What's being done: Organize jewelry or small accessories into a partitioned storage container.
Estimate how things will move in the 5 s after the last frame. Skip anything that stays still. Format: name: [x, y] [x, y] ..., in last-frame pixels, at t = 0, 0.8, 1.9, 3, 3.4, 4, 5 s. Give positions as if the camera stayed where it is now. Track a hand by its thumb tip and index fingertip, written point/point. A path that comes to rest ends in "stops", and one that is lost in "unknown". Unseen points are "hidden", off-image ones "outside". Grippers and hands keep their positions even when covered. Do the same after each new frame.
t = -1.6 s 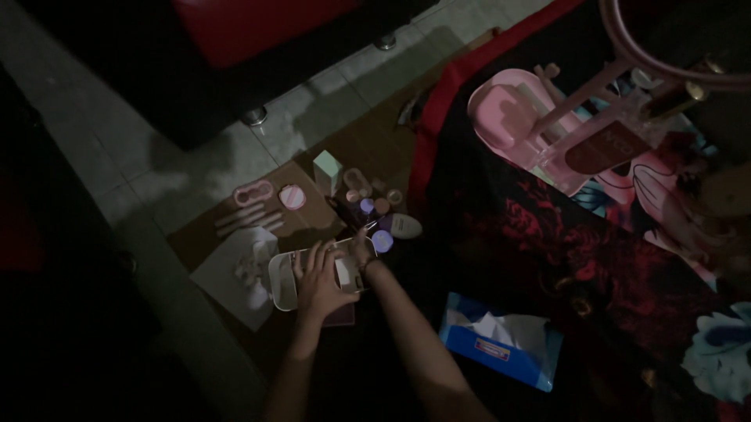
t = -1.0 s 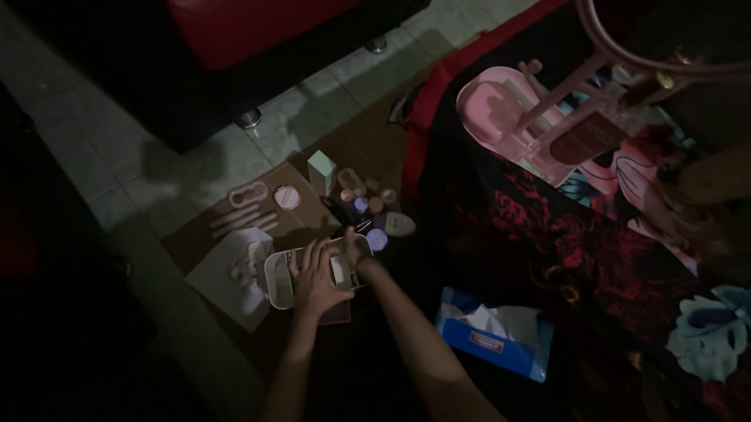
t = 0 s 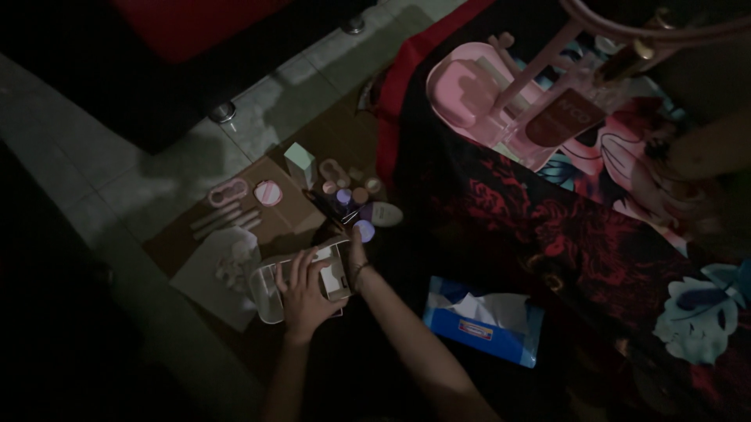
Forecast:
crumpled white wipe: hidden hidden hidden hidden [350, 266] [373, 281] hidden
right hand: [358, 225]/[327, 240] [359, 219]/[326, 226] [367, 230]/[330, 238] [353, 226]/[322, 243] [352, 246]/[344, 261] [374, 275]/[369, 268] [355, 282]/[344, 268]

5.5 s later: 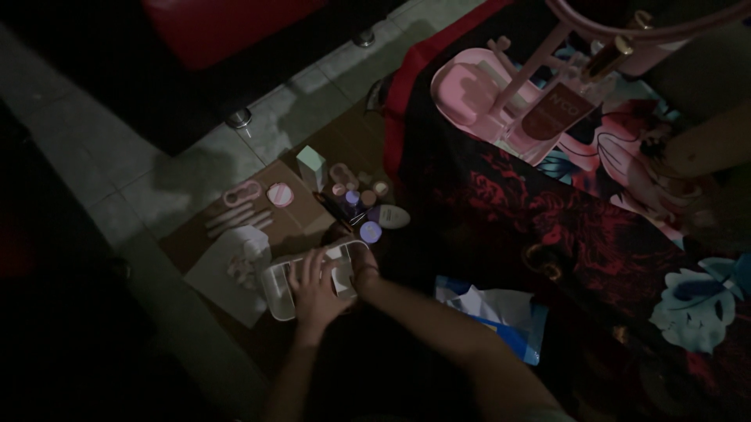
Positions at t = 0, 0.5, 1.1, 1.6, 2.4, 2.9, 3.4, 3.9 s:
right hand: [358, 270]/[353, 253] [360, 281]/[353, 266] [358, 279]/[348, 261] [386, 259]/[351, 240] [362, 282]/[353, 269] [365, 282]/[360, 269] [358, 278]/[350, 257] [359, 278]/[349, 263]

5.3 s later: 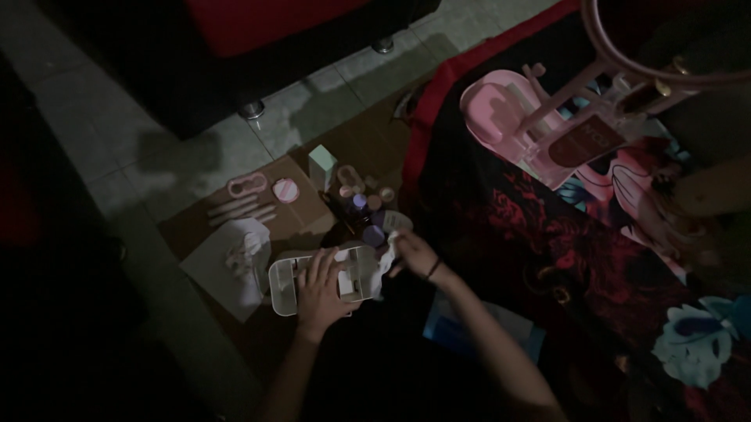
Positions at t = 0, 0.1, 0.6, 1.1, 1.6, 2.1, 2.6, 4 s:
white partitioned organizer: [324, 280] [324, 279] [324, 280] [323, 278] [325, 276] [331, 272] [335, 267] [323, 260]
crumpled white wipe: [385, 260] [376, 271] [374, 276] [372, 281] [370, 286] [288, 249] [247, 252] hidden
fresh white tissue: [499, 320] [499, 320] [499, 320] [499, 320] [499, 320] [499, 320] [499, 320] [463, 287]
left hand: [363, 293]/[343, 265] [363, 292]/[343, 263] [364, 296]/[342, 266] [362, 294]/[342, 262] [364, 292]/[342, 262] [363, 291]/[341, 260] [369, 276]/[349, 247] [288, 240]/[272, 234]
right hand: [392, 246]/[385, 245] [386, 248]/[380, 243] [360, 286]/[353, 269] [355, 282]/[348, 262] [365, 276]/[353, 260] [295, 254]/[294, 244] [248, 260]/[251, 246] [473, 278]/[473, 267]

